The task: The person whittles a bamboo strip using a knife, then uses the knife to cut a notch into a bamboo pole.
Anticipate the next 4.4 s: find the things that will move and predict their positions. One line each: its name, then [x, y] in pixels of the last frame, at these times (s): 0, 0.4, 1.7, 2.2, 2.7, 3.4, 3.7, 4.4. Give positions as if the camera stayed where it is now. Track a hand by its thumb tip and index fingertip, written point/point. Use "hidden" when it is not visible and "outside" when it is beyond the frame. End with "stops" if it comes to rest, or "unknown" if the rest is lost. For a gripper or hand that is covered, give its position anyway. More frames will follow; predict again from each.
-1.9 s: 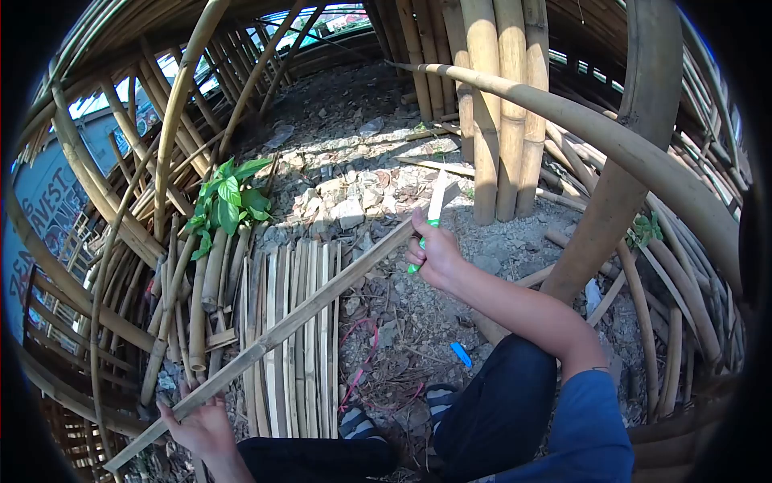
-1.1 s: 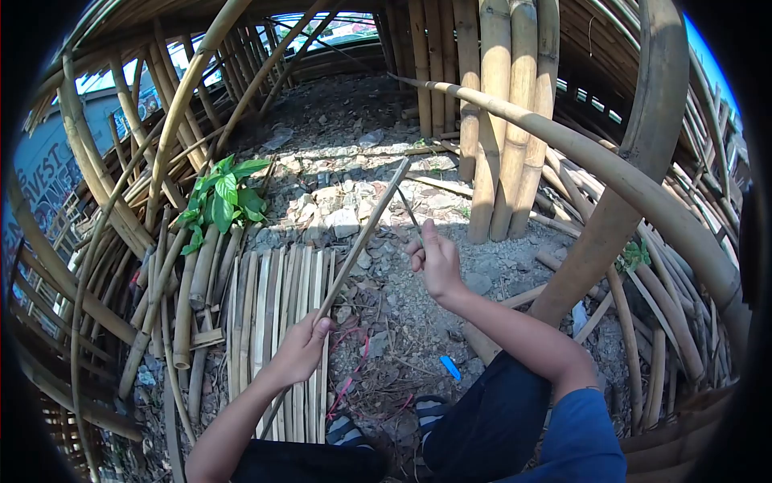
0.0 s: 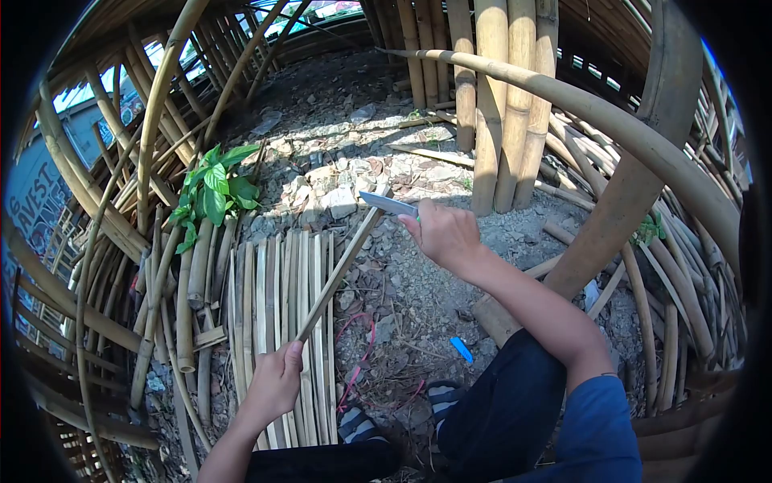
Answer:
long flat bamboo strip: [309, 326] [296, 327] [289, 333] [271, 324] [293, 337] [312, 346] [322, 358] [341, 347]
green-handled knife: [415, 214] [441, 189] [389, 210] [445, 189] [428, 205] [441, 216] [455, 208] [481, 195]
left hand: [295, 339]/[296, 367] [284, 347]/[284, 369] [282, 349]/[279, 369] [262, 342]/[259, 363] [284, 350]/[278, 368] [309, 334]/[309, 379] [317, 342]/[323, 391] [314, 342]/[331, 376]
right hand: [402, 217]/[429, 219] [438, 186]/[449, 207] [383, 210]/[399, 230] [437, 177]/[442, 196] [417, 207]/[424, 209] [411, 218]/[426, 230] [426, 203]/[436, 216] [462, 174]/[463, 189]

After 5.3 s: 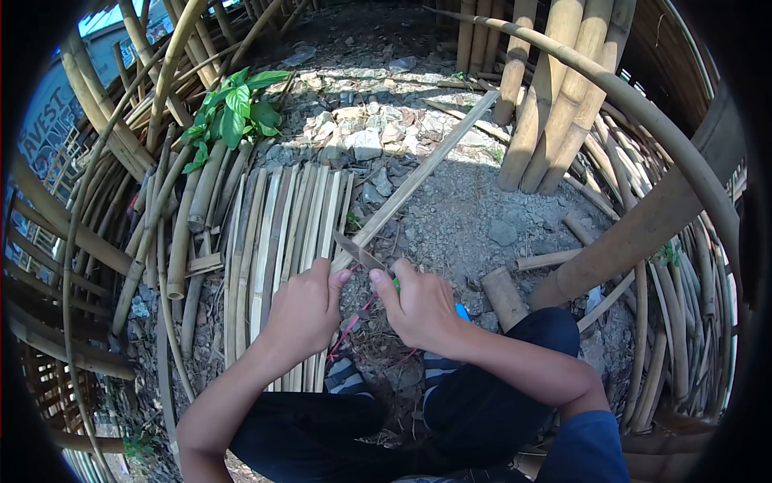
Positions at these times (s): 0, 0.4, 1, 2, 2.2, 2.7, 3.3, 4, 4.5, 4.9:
long flat bamboo strip: [344, 258] [349, 258] [341, 267] [328, 266] [327, 271] [320, 269] [341, 267] [335, 270] [314, 254] [312, 254]
green-handled knife: [388, 275] [384, 273] [405, 248] [464, 170] [492, 155] [494, 160] [373, 267] [398, 228] [389, 252] [559, 226]
left hand: [342, 270]/[324, 286] [349, 275]/[327, 286] [343, 281]/[321, 293] [322, 284]/[304, 298] [319, 288]/[302, 303] [316, 280]/[303, 298] [334, 277]/[323, 297] [329, 276]/[319, 301] [313, 259]/[309, 283] [303, 261]/[301, 292]
right hand: [376, 273]/[396, 280] [369, 278]/[398, 281] [398, 252]/[419, 262] [461, 166]/[475, 184] [489, 153]/[494, 176] [493, 162]/[488, 181] [363, 278]/[384, 277] [391, 235]/[407, 241] [378, 262]/[397, 233] [555, 230]/[555, 230]

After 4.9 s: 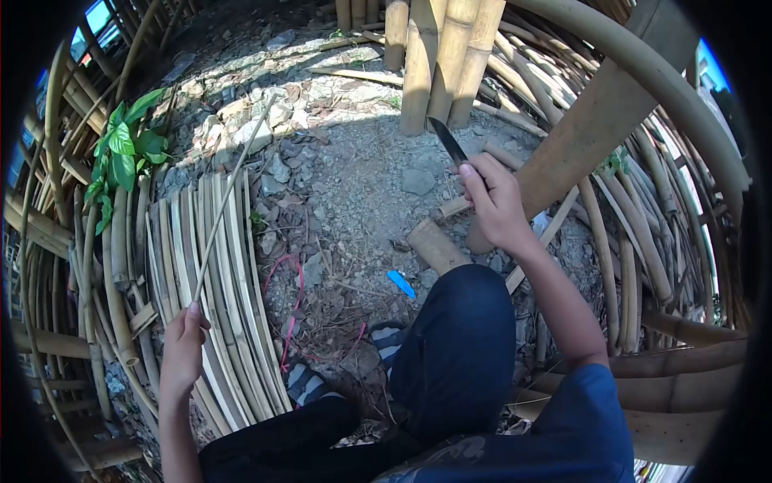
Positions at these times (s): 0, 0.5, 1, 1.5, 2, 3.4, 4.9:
green-handled knife: [464, 165] [478, 222] [472, 238] [471, 238] [465, 234] [496, 213] [422, 155]
right hand: [460, 172]/[461, 172] [480, 214]/[483, 222] [476, 228]/[482, 236] [481, 226]/[484, 233] [472, 223]/[477, 232] [501, 212]/[501, 223] [413, 95]/[389, 115]

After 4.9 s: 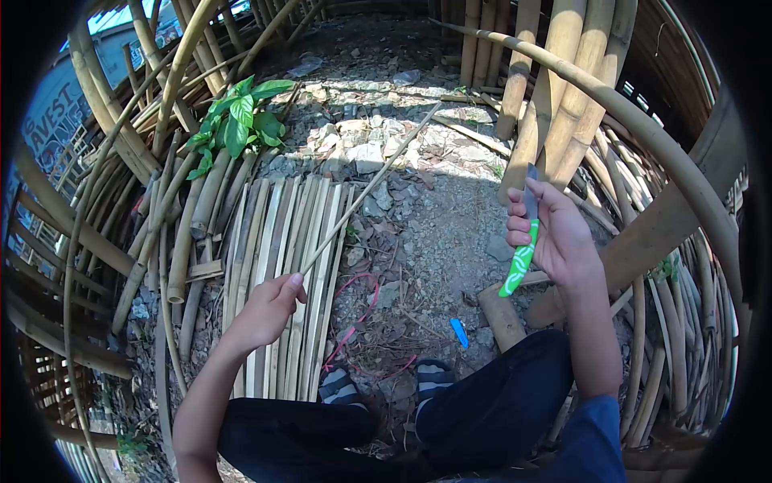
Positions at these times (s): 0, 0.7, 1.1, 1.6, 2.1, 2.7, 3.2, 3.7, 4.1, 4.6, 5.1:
long flat bamboo strip: [305, 269] [354, 288] [350, 286] [355, 287] [355, 287] [344, 282] [329, 302] [328, 290] [331, 299] stops
green-handled knife: [532, 227] [402, 282] [411, 273] [395, 295] [395, 289] [441, 233] [516, 197] [428, 245] [392, 276] [390, 272] [433, 224]
left hand: [298, 275]/[299, 305] [349, 293]/[339, 318] [343, 290]/[339, 313] [347, 293]/[340, 314] [349, 294]/[340, 313] [336, 288]/[327, 311] [316, 309]/[308, 333] [318, 301]/[309, 321] [322, 301]/[315, 330] [322, 302]/[314, 330] [320, 305]/[309, 330]
right hand: [537, 181]/[518, 191] [393, 279]/[402, 285] [398, 274]/[416, 285] [382, 294]/[404, 293] [380, 291]/[408, 298] [429, 228]/[452, 245] [515, 186]/[520, 211] [425, 249]/[440, 253] [387, 281]/[405, 279] [384, 279]/[401, 282] [429, 231]/[443, 240]

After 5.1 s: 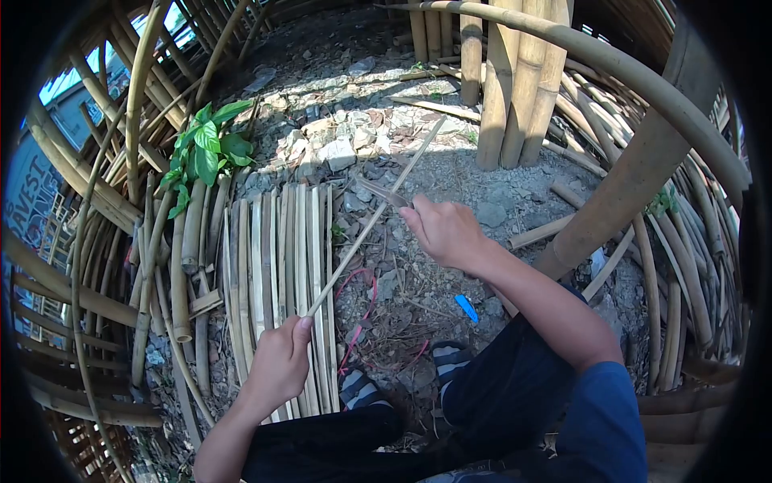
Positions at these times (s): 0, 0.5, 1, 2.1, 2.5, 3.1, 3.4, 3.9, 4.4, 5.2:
long flat bamboo strip: [316, 305] [320, 314] [316, 292] [313, 303] [301, 295] [296, 292] [323, 298] [315, 293] [288, 301] [281, 301]
green-handled knife: [405, 206] [487, 150] [390, 240] [453, 152] [488, 189] [464, 164] [370, 260] [393, 216] [425, 175] [400, 212]
left hand: [306, 315]/[303, 341] [305, 326]/[302, 350] [315, 305]/[303, 323] [305, 325]/[294, 343] [295, 319]/[286, 336] [299, 310]/[282, 324] [327, 313]/[310, 323] [317, 314]/[301, 325] [294, 308]/[285, 319] [289, 306]/[279, 317]
right hand: [401, 214]/[420, 220] [480, 154]/[488, 171] [385, 246]/[407, 251] [448, 154]/[464, 171] [484, 183]/[499, 200] [450, 178]/[472, 185] [367, 264]/[391, 266] [393, 216]/[415, 229] [432, 181]/[447, 202] [392, 222]/[413, 234]

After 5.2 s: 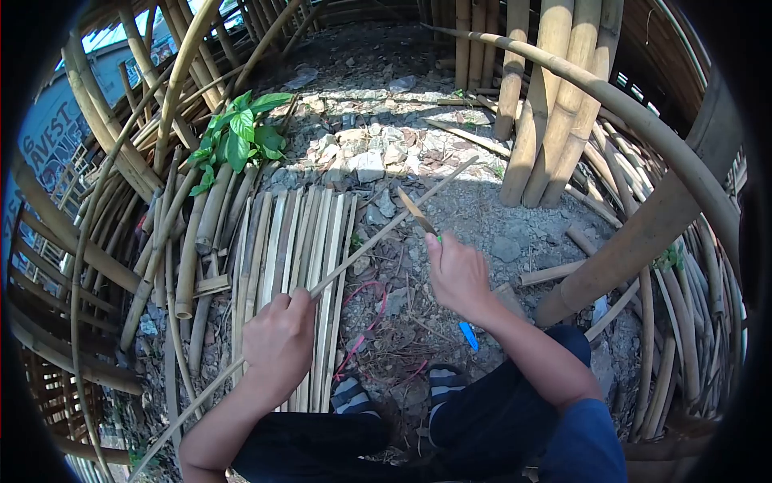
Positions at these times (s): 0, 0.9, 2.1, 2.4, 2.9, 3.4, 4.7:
long flat bamboo strip: [308, 297] [338, 293] [330, 304] [317, 310] [312, 310] [327, 307] [323, 300]
green-handled knife: [432, 233] [394, 284] [388, 291] [448, 223] [485, 204] [456, 224] [369, 301]
left hand: [314, 303]/[302, 312] [327, 311]/[311, 324] [323, 320]/[303, 333] [316, 323]/[298, 334] [313, 326]/[293, 335] [312, 331]/[287, 346] [328, 312]/[314, 334]
right hand: [423, 241]/[439, 256] [390, 285]/[410, 297] [381, 291]/[403, 299] [446, 223]/[456, 243] [480, 206]/[496, 223] [455, 225]/[468, 242] [360, 309]/[386, 309]

